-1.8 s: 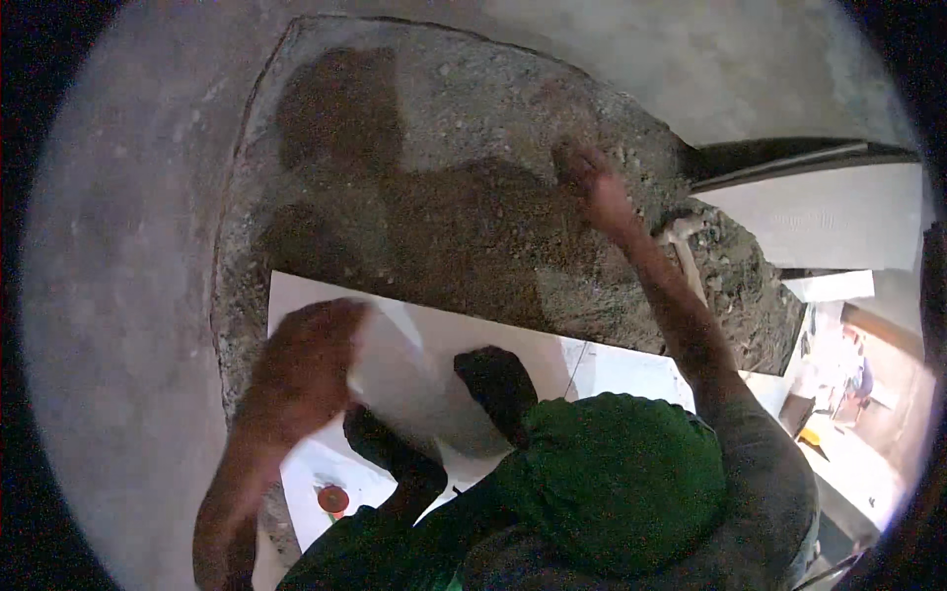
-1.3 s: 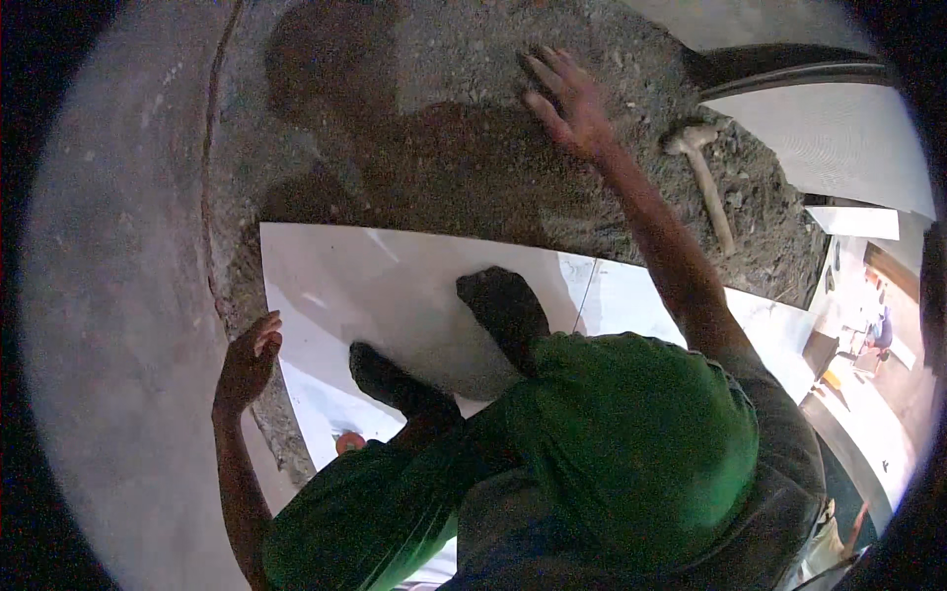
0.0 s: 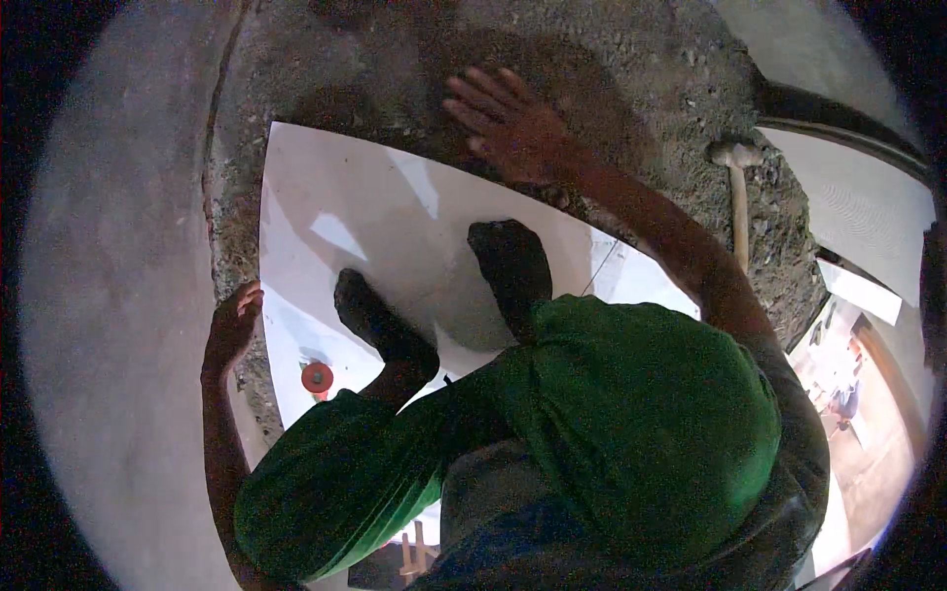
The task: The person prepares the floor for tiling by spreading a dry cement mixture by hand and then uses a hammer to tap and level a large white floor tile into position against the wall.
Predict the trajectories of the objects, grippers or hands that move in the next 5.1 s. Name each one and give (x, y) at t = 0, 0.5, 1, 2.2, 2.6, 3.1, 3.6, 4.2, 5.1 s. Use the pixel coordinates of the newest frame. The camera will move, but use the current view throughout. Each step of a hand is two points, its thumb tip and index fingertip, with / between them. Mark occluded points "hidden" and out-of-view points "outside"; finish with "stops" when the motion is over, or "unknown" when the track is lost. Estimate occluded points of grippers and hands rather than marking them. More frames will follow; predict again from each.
left hand: (259, 301)/(259, 286) (260, 322)/(262, 311) (261, 325)/(261, 316) (258, 303)/(258, 306) (263, 320)/(266, 319) (253, 317)/(254, 318) (235, 297)/(238, 291) (239, 337)/(247, 336) (260, 357)/(264, 355)
right hand: (473, 143)/(446, 109) (519, 171)/(493, 139) (537, 211)/(507, 176) (466, 140)/(459, 94) (353, 114)/(333, 75) (535, 48)/(558, 12) outside outside outside

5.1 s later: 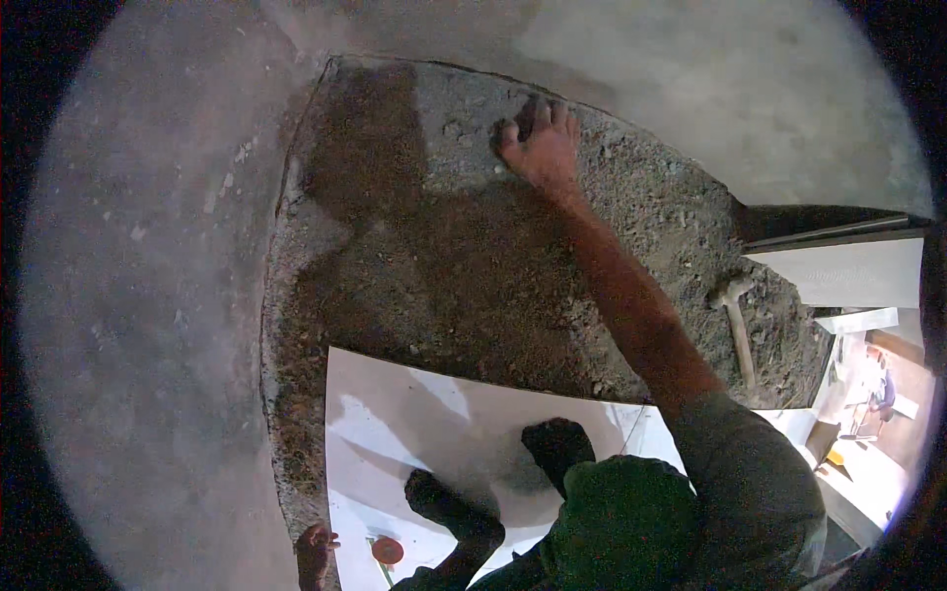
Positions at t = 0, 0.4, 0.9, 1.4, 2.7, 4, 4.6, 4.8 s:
left hand: (324, 531)/(326, 528) (323, 528)/(322, 521) (328, 532)/(329, 526) (328, 530)/(331, 526) (343, 540)/(348, 538) (341, 546)/(341, 539) (335, 545)/(333, 534) (338, 542)/(335, 532)
right hand: (502, 132)/(533, 105) (494, 124)/(513, 97) (431, 136)/(449, 104) (416, 139)/(437, 121) (375, 108)/(382, 77) (444, 185)/(448, 160) (500, 135)/(502, 116) (451, 156)/(454, 137)

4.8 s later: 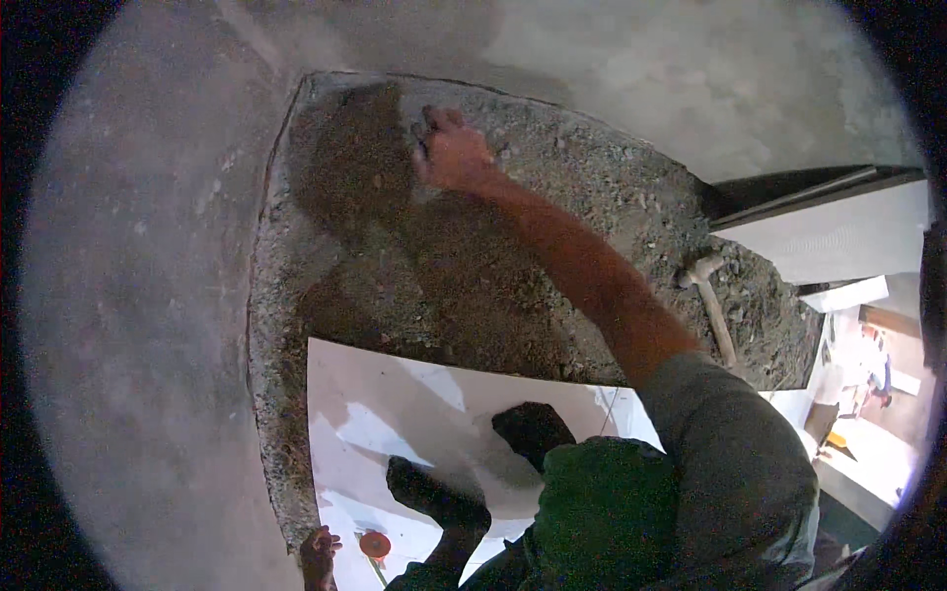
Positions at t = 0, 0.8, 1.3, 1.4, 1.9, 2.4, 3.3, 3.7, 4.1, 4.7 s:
wooden-handled hammer: (712, 301) (712, 301) (712, 301) (712, 301) (712, 301) (712, 301) (712, 301) (719, 303) (684, 262) (299, 246)
left hand: (327, 534)/(325, 525) (302, 480)/(298, 467) (313, 469)/(310, 458) (316, 482)/(313, 471) (339, 525)/(338, 516) (348, 533)/(347, 524) (357, 539)/(360, 533) (352, 479)/(339, 490) (356, 425)/(352, 420) (350, 425)/(323, 414)
right hand: (422, 156)/(425, 139) (635, 260)/(658, 232) (567, 223)/(586, 184) (529, 185)/(553, 150) (396, 140)/(402, 105) (307, 217)/(281, 197) (537, 270)/(539, 226) (713, 314)/(727, 293) (695, 279)/(690, 278) (303, 270)/(299, 301)

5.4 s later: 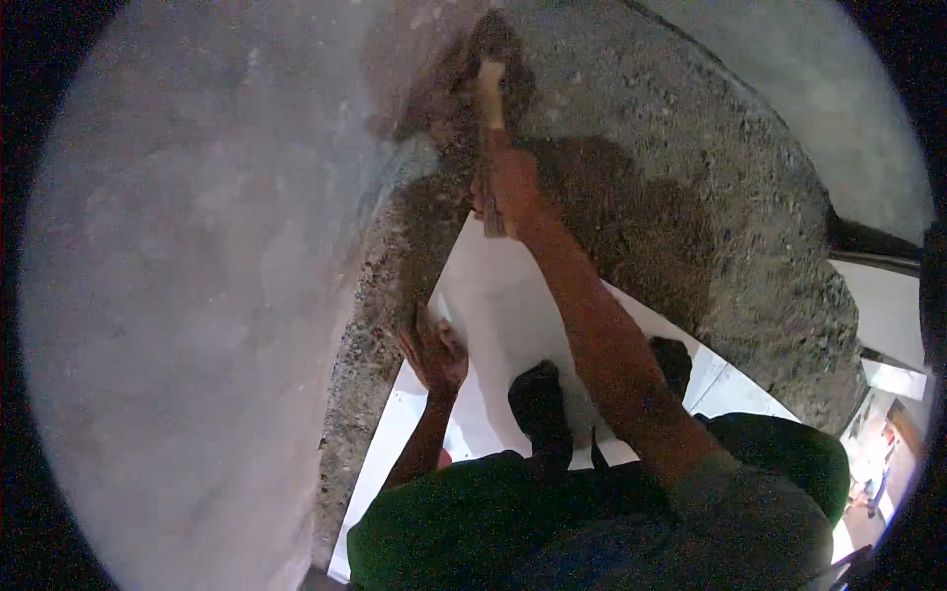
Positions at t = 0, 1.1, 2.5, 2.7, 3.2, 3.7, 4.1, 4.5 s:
wooden-handled hammer: (491, 121) (456, 170) (472, 178) (455, 206) (454, 211) (476, 180) (459, 213) (414, 284)
left hand: (445, 330)/(418, 312) (447, 327)/(421, 305) (443, 326)/(414, 307) (450, 313)/(415, 292) (443, 327)/(414, 309) (448, 321)/(420, 299) (450, 321)/(418, 303) (460, 319)/(417, 295)
right hand: (493, 146)/(481, 175) (477, 159)/(461, 195) (469, 190)/(445, 238) (473, 197)/(465, 245) (454, 218)/(439, 264) (465, 198)/(440, 235) (451, 217)/(429, 258) (417, 260)/(416, 306)

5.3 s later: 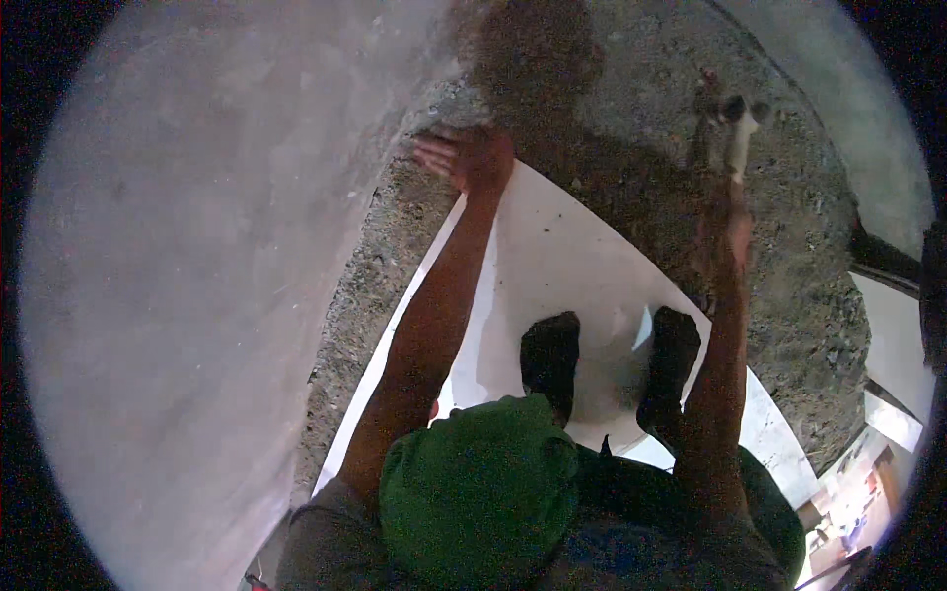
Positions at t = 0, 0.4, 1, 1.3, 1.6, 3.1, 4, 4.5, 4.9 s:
wooden-handled hammer: (737, 163) (749, 181) (760, 191) (755, 187) (763, 195) stops
left hand: (482, 127)/(443, 119) (450, 178)/(414, 181) (431, 229)/(418, 237) (442, 180)/(429, 186) (501, 135)/(482, 137) (456, 207)/(429, 190) (473, 188)/(449, 171) (467, 190)/(442, 179) (476, 180)/(450, 167)
right hand: (735, 184)/(709, 186) (755, 214)/(738, 210) (764, 213)/(739, 218) (766, 209)/(737, 219) (772, 211)/(745, 222) (485, 143)/(472, 116) (526, 62)/(511, 33) (530, 16)/outside (531, 40)/(533, 21)

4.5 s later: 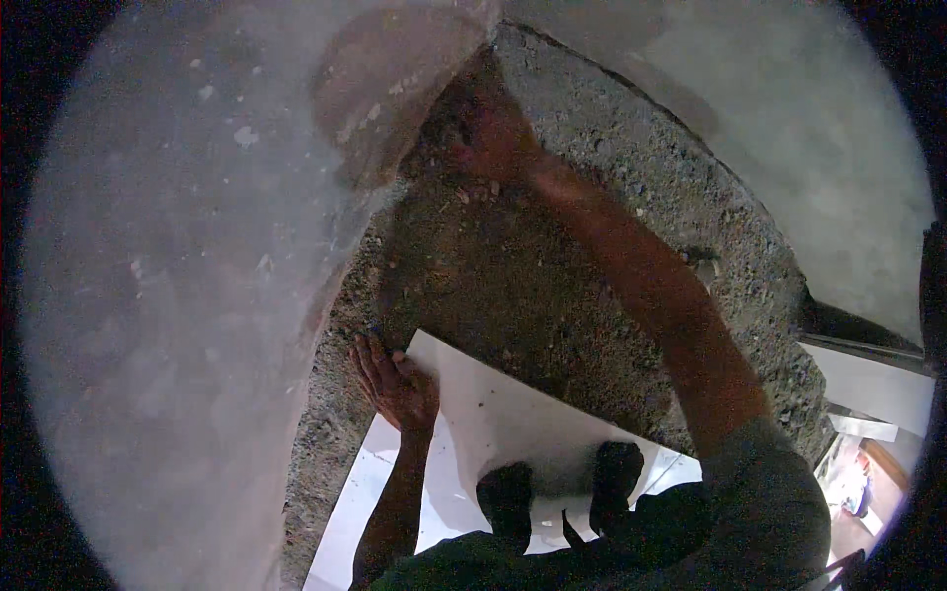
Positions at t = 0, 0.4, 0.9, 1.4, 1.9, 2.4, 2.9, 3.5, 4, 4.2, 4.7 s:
wooden-handled hammer: (706, 275) (706, 275) (688, 297) (672, 305) (588, 214) (508, 136) (526, 124) (527, 117) (534, 117) (529, 111) (505, 108)
left hand: (399, 356)/(373, 342) (407, 352)/(379, 335) (397, 353)/(379, 335) (408, 474)/(418, 473) (347, 527)/(364, 515) (312, 523)/(327, 506) (297, 527)/(307, 507) (297, 551)/(298, 529) (242, 508)/(239, 480) (238, 531)/(231, 504) (238, 519)/(228, 492)
right hand: (450, 146)/(448, 105) (452, 186)/(454, 154) (686, 300)/(717, 293) (690, 306)/(675, 306) (574, 244)/(566, 246) (491, 148)/(502, 147) (504, 137)/(493, 139) (492, 138)/(493, 138) (524, 116)/(521, 117) (489, 138)/(498, 140) (486, 107)/(493, 99)

